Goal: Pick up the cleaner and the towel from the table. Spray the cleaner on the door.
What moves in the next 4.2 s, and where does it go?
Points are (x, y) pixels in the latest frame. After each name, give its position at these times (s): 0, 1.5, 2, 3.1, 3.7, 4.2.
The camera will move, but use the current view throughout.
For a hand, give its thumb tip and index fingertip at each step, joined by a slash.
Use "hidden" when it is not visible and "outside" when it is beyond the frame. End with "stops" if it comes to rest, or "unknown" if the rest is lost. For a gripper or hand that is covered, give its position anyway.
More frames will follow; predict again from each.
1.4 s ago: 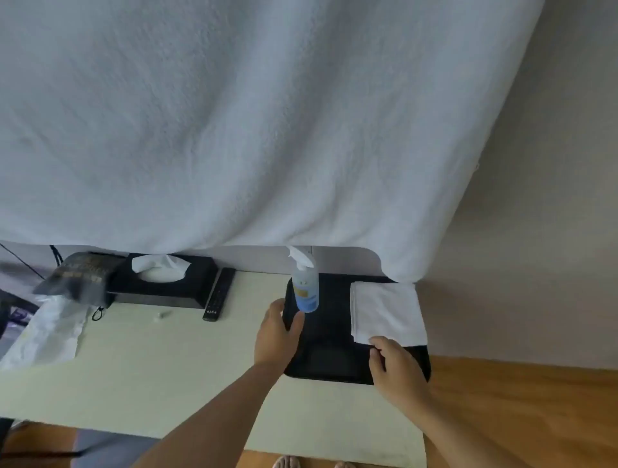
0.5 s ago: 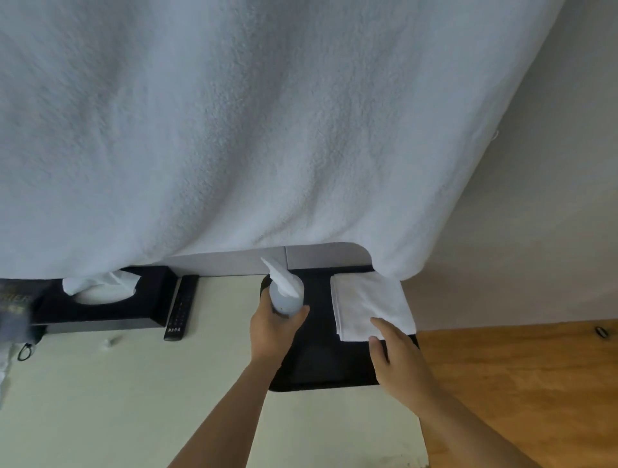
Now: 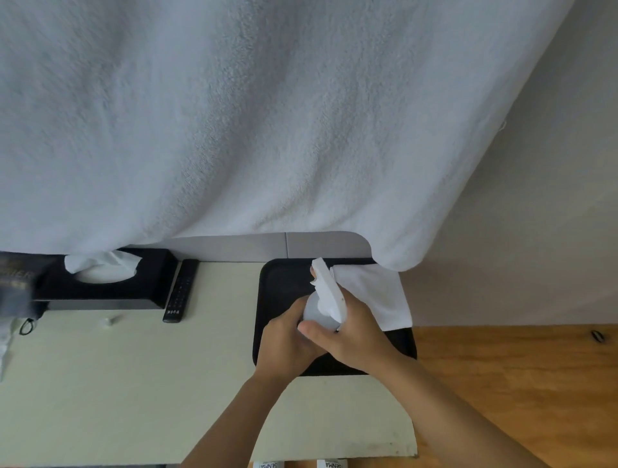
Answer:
spray bottle of blue cleaner: (323, 308) (521, 372) outside hidden hidden hidden
folded white towel: (377, 295) (390, 277) (613, 365) hidden hidden hidden
left hand: (334, 335)/(320, 300) (386, 282)/(386, 277) (608, 318)/(576, 305) unknown
right hand: (299, 325)/(313, 286) (478, 371)/(523, 346) outside unknown

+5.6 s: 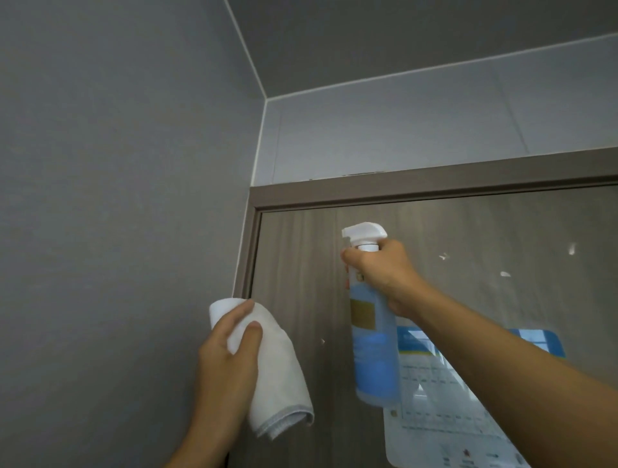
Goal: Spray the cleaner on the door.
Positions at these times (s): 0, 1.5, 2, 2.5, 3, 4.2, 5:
spray bottle of blue cleaner: (372, 317) (542, 313) (595, 312) outside outside (481, 322) (436, 331)
folded white towel: (267, 367) (305, 310) (314, 282) (330, 275) (344, 270) (291, 286) (276, 239)
left hand: (250, 322)/(252, 299) (298, 278)/(298, 256) (313, 252)/(313, 228) unknown
right hand: (342, 256)/(349, 254) (504, 251)/(507, 252) (556, 246)/(561, 244) outside outside (449, 267)/(444, 264) (415, 270)/(414, 270)

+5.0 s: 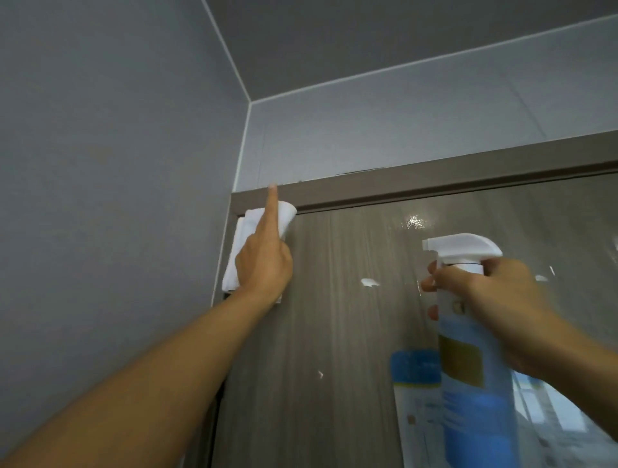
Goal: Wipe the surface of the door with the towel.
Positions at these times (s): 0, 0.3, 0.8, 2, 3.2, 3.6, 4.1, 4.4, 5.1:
spray bottle of blue cleaner: (473, 359) (503, 354) (542, 337) (547, 346) (593, 349) (588, 350) (583, 351) (614, 362) outside
folded white towel: (257, 247) (275, 263) (349, 260) (376, 286) (377, 271) (312, 245) (288, 254) (315, 252) (486, 256)
left hand: (276, 239)/(266, 187) (314, 249)/(296, 220) (397, 263)/(399, 234) (422, 317)/(414, 281) (435, 280)/(411, 251) (348, 240)/(332, 218) (333, 243)/(310, 229) (365, 238)/(338, 220) (533, 287)/(510, 260)
right hand: (435, 276)/(434, 275) (458, 276)/(455, 272) (479, 283)/(485, 269) (497, 272)/(495, 262) (542, 278)/(526, 261) unknown

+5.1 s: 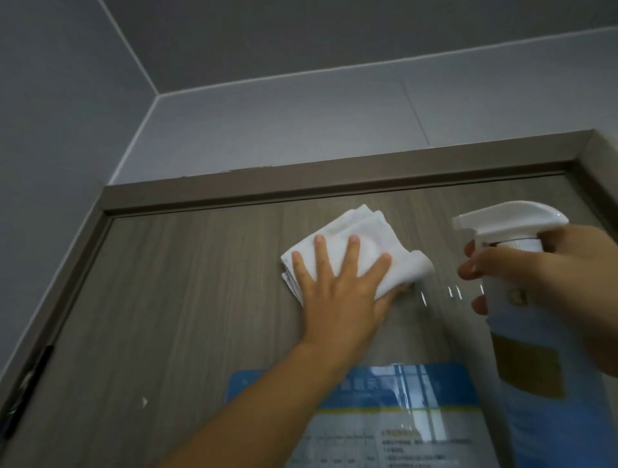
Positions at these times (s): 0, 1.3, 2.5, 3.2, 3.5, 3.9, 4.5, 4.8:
spray bottle of blue cleaner: (536, 352) outside (592, 331) outside outside outside outside outside
folded white towel: (353, 261) (372, 228) (208, 259) (360, 232) (310, 230) (364, 223) (442, 201) (545, 230)
left hand: (390, 294)/(380, 266) (448, 221)/(407, 200) (265, 243)/(242, 237) (395, 244)/(373, 228) (365, 222)/(335, 218) (430, 222)/(393, 207) (521, 205)/(483, 181) outside/(599, 229)
right hand: (466, 269)/(470, 266) (583, 240)/(580, 229) (514, 240)/(513, 238) outside outside outside outside outside

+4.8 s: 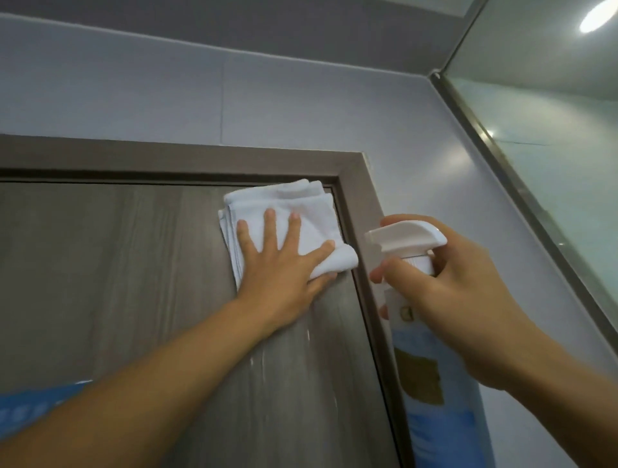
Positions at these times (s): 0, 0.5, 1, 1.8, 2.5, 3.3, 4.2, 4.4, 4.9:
spray bottle of blue cleaner: (431, 365) (433, 362) (445, 350) (344, 413) (407, 383) (359, 386) hidden hidden hidden
folded white towel: (284, 236) (287, 274) (279, 209) outside (173, 222) (160, 224) outside outside outside
left hand: (336, 272)/(330, 238) (311, 328)/(315, 284) (333, 230)/(327, 201) (47, 253)/(55, 226) (244, 230)/(227, 200) (181, 273)/(192, 245) outside outside outside
right hand: (381, 264)/(381, 234) (378, 246)/(376, 205) (386, 243)/(388, 210) (303, 287)/(301, 244) (354, 272)/(351, 227) (304, 261)/(312, 206) outside outside outside

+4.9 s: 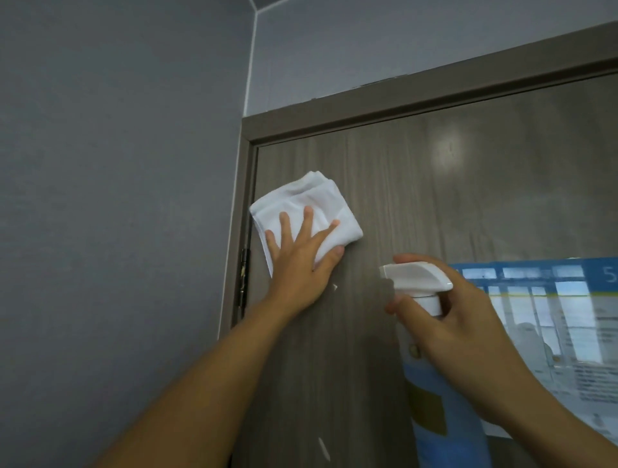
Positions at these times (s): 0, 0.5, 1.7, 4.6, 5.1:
spray bottle of blue cleaner: (436, 391) (465, 459) outside hidden outside
folded white towel: (304, 222) (334, 362) (331, 342) hidden (312, 225)
left hand: (340, 244)/(339, 216) (370, 394)/(363, 352) (363, 385)/(356, 341) unknown
right hand: (395, 299)/(396, 264) (415, 353)/(413, 309) (451, 374)/(455, 320) unknown

